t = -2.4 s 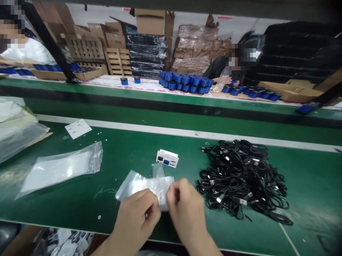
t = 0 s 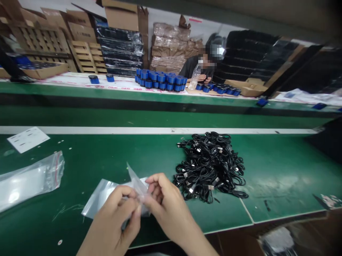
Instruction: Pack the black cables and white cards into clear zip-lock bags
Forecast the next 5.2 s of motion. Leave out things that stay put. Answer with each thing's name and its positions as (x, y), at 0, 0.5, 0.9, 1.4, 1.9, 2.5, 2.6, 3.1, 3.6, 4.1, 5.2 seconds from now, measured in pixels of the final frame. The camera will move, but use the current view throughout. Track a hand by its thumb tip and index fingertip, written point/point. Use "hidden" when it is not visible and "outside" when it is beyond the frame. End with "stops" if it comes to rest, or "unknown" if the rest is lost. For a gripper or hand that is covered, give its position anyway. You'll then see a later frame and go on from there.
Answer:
small clear zip-lock bag: (138, 185) (134, 171) (134, 168) (134, 171) (144, 176) (147, 203) (148, 213) (140, 212) (142, 217) stops
white printed card: (139, 186) (134, 170) (134, 168) (134, 171) (143, 174) (146, 205) (145, 216) (141, 217) (145, 221) (148, 217) (148, 220)
coiled black USB cable: hidden (195, 166) (188, 168) (159, 184) (154, 185) (146, 205) (144, 211) (137, 211) (141, 217) (145, 215) (144, 218)
left hand: (138, 207)/(140, 215) (138, 188)/(141, 195) (139, 182)/(138, 193) (136, 179)/(138, 192) (145, 190)/(147, 197) (147, 213)/(153, 220) (155, 215)/(152, 199) (150, 200)/(141, 214) (132, 192)/(134, 201) (134, 197)/(136, 206) (134, 198)/(136, 208)
right hand: (147, 195)/(146, 184) (194, 165)/(192, 170) (189, 163)/(188, 152) (167, 189)/(170, 196) (157, 190)/(147, 187) (153, 194)/(154, 193) (152, 201)/(153, 206) (156, 196)/(155, 207) (158, 192)/(159, 204) (157, 192)/(156, 203) (152, 195)/(152, 205)

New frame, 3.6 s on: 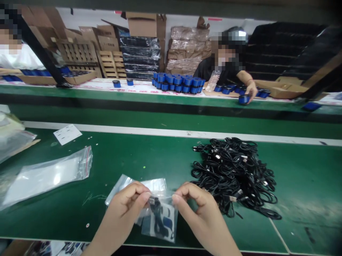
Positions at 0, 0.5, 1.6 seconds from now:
left hand: (150, 191)/(151, 199) (152, 196)/(153, 205) (151, 197)/(153, 207)
right hand: (176, 195)/(177, 207) (174, 195)/(173, 206) (169, 196)/(168, 207)

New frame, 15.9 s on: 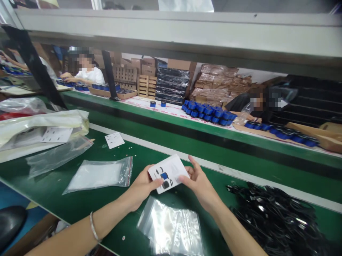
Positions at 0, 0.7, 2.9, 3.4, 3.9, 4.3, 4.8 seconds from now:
thick stack of white cards: (168, 174) (143, 154) (138, 150) stops
stack of white cards: hidden hidden hidden hidden (117, 151) (154, 173) (157, 182)
left hand: (164, 177)/(161, 166) (142, 175)/(140, 167) (93, 135)/(90, 129) (63, 135)/(58, 132) (108, 148)/(112, 148) (149, 165)/(152, 165) (149, 179)/(152, 168)
right hand: (177, 176)/(183, 159) (144, 151)/(144, 152) unknown

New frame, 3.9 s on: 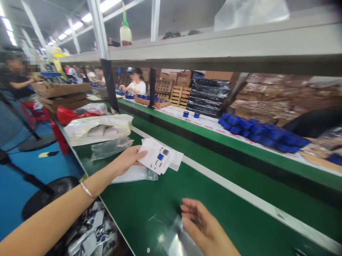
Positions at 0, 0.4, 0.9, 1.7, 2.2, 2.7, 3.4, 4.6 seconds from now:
stack of white cards: (156, 156) (191, 191) (193, 201) (192, 207) (193, 207) (193, 207) (196, 207) (193, 208)
small bunch of white cards: hidden hidden hidden hidden hidden (175, 153) (175, 152) (172, 145)
left hand: (150, 151)/(152, 152) (187, 179)/(187, 179) (183, 195)/(187, 183) (176, 160)/(181, 153) (175, 159)/(181, 153) (174, 157)/(181, 148) (175, 155)/(180, 148) (173, 149)/(177, 141)

